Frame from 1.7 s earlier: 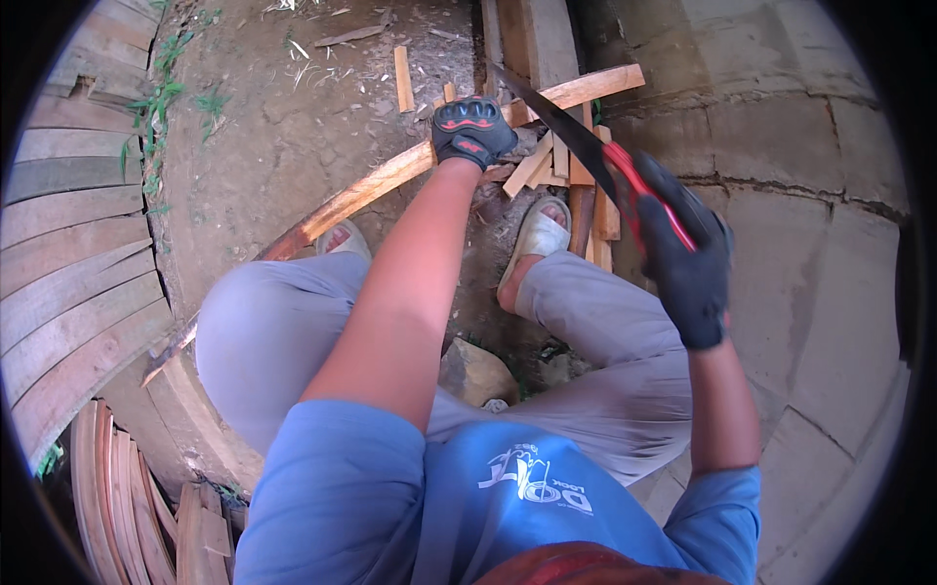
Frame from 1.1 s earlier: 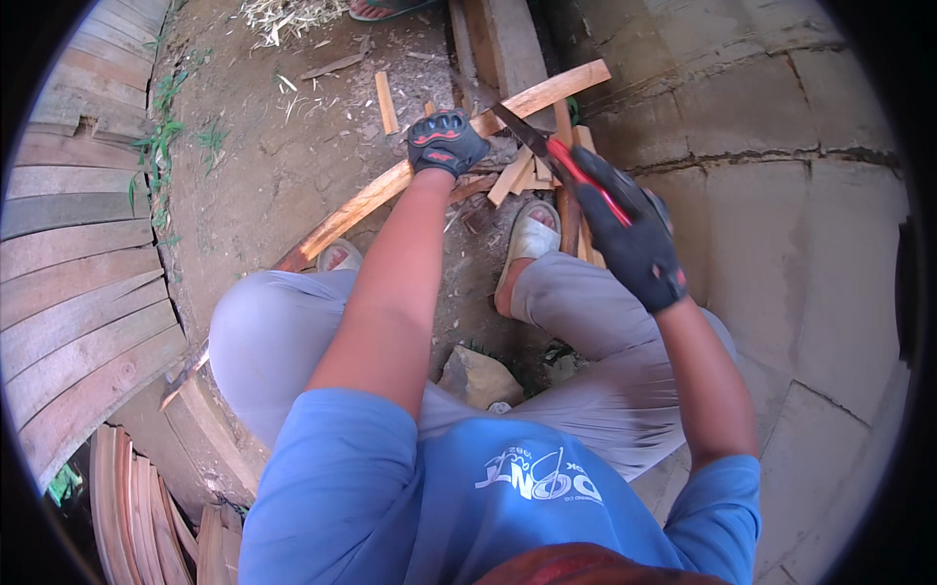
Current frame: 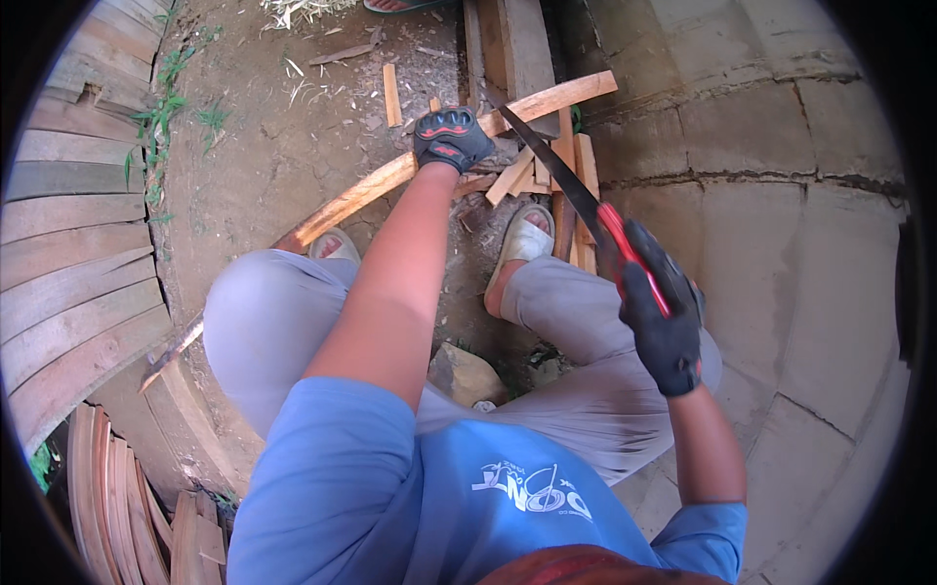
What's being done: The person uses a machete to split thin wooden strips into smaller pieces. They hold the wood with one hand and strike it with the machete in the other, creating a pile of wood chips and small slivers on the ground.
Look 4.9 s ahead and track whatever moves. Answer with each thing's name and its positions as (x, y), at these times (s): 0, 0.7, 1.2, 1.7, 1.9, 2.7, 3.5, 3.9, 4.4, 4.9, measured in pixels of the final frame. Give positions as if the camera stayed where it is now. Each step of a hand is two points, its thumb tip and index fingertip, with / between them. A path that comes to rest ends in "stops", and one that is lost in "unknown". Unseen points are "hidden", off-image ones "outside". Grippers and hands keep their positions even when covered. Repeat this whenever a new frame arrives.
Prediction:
red-handled hand saw: (597, 216) (485, 76) (626, 267) (479, 72) (544, 148) (491, 84) (515, 116) (491, 82) (597, 228) (496, 88)
right hand: (626, 262)/(627, 225) (508, 100)/(508, 82) (653, 325)/(656, 288) (504, 93)/(506, 76) (576, 185)/(576, 156) (514, 107)/(513, 88) (543, 146)/(546, 118) (511, 110)/(512, 89) (621, 275)/(626, 242) (522, 116)/(525, 96)

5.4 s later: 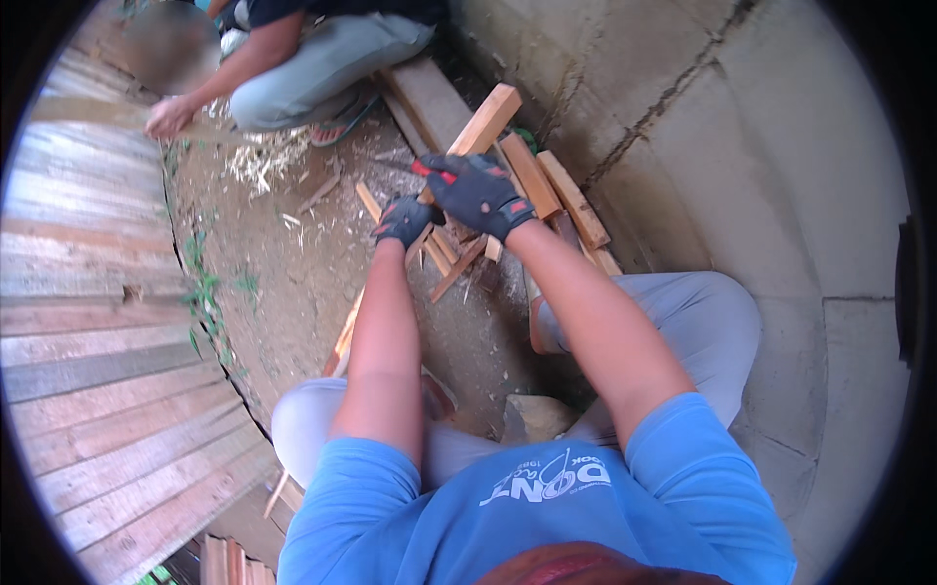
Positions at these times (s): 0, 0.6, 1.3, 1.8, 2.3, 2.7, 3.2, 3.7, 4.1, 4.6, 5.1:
red-handled hand saw: (417, 168) (419, 186) (430, 186) (434, 182) (444, 183) (445, 185) (452, 180) (424, 192) (460, 74) (445, 185) (563, 250)
long tapered wooden strip: (372, 278) (386, 277) (386, 281) (385, 299) (387, 305) (389, 306) (388, 305) stops
left hand: (445, 215)/(439, 211) (434, 223)/(419, 213) (423, 265)/(378, 230) (440, 245)/(420, 228) (440, 238)/(437, 227) (441, 239)/(438, 226) (450, 241)/(435, 226) (450, 243)/(435, 233) (448, 246)/(431, 233) (448, 244)/(432, 228) (448, 240)/(429, 224)
right hand: (437, 179)/(438, 164) (437, 195)/(430, 185) (436, 195)/(429, 184) (454, 193)/(450, 175) (472, 210)/(466, 175) (475, 207)/(471, 175) (483, 198)/(478, 170) (438, 225)/(436, 195) (489, 115)/(495, 75) (478, 205)/(475, 180) (604, 287)/(603, 255)

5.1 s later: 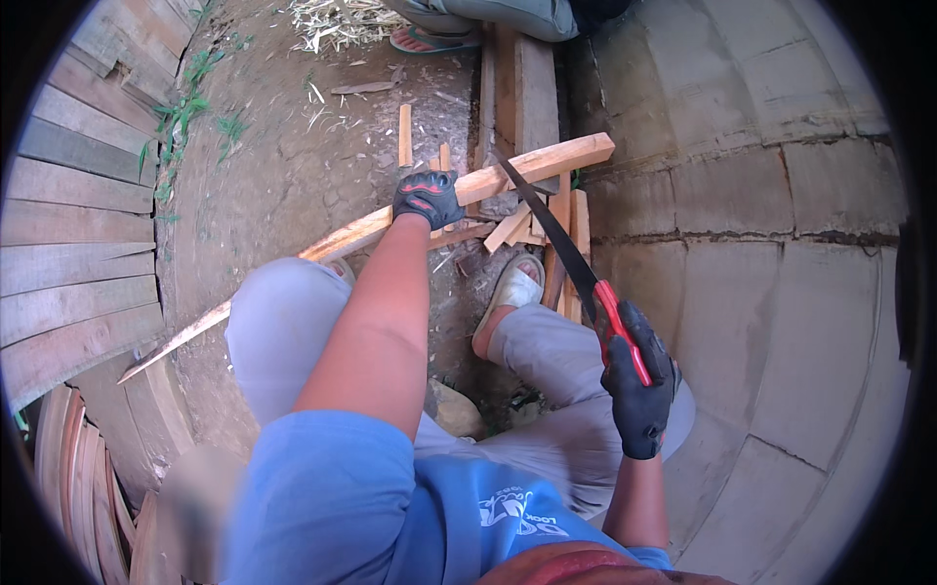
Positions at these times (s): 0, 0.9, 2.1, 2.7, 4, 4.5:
red-handled hand saw: (594, 288) (547, 186) (540, 164) (539, 162) (496, 123) (596, 292)
right hand: (616, 337)/(621, 310) (578, 215)/(574, 194) (563, 180)/(554, 166) (564, 192)/(559, 174) (510, 146)/(511, 130) (607, 346)/(611, 311)

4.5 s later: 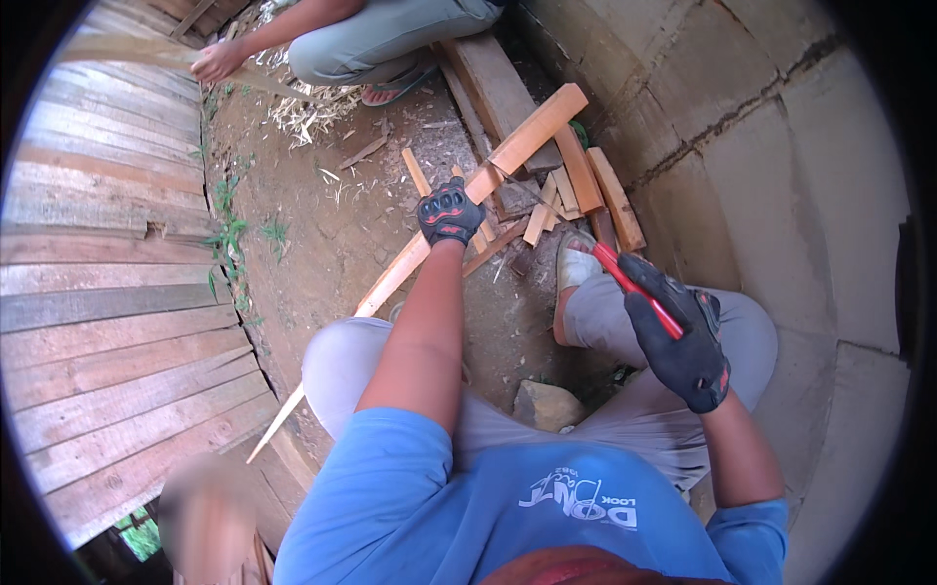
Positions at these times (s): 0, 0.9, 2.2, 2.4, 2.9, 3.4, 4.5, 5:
red-handled hand saw: (596, 249) (582, 236) (601, 255) (588, 230) (455, 134) (588, 244) (561, 221) (521, 185)
right hand: (628, 298)/(620, 261) (612, 281)/(604, 243) (633, 303)/(631, 272) (623, 269)/(622, 241) (478, 146)/(474, 130) (622, 291)/(613, 256) (599, 260)/(587, 231) (560, 213)/(554, 186)

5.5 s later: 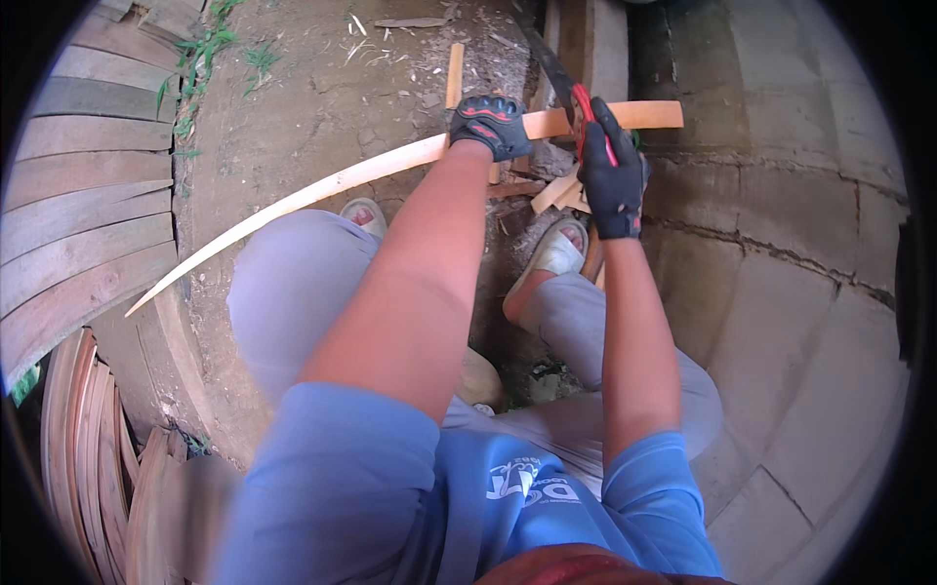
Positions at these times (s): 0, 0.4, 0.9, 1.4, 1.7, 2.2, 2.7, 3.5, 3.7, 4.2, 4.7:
red-handled hand saw: (572, 95) (654, 328) (563, 78) (628, 221) (662, 286) (556, 65) (655, 308) (549, 67) (564, 70) (658, 268) (586, 106)
right hand: (595, 132)/(597, 111) (665, 385)/(675, 352) (586, 105)/(588, 87) (650, 279)/(651, 252) (671, 338)/(681, 304) (567, 82)/(570, 69) (663, 363)/(670, 332) (564, 89)/(564, 73) (583, 101)/(585, 83) (678, 319)/(684, 283) (613, 138)/(613, 117)

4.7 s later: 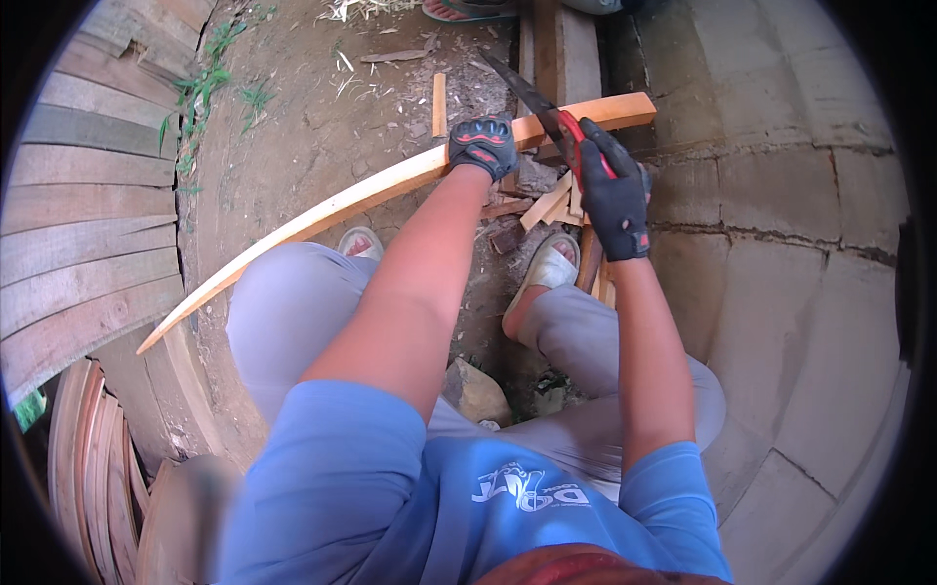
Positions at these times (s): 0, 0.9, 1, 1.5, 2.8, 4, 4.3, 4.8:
red-handled hand saw: (558, 120) (557, 151) (563, 155) (628, 234) (599, 200) (533, 104) (538, 109) (650, 303)
right hand: (586, 146)/(585, 127) (574, 194)/(576, 169) (580, 196)/(580, 171) (656, 270)/(656, 243) (635, 248)/(633, 217) (550, 105)/(553, 96) (550, 150)/(555, 126) (662, 358)/(667, 320)

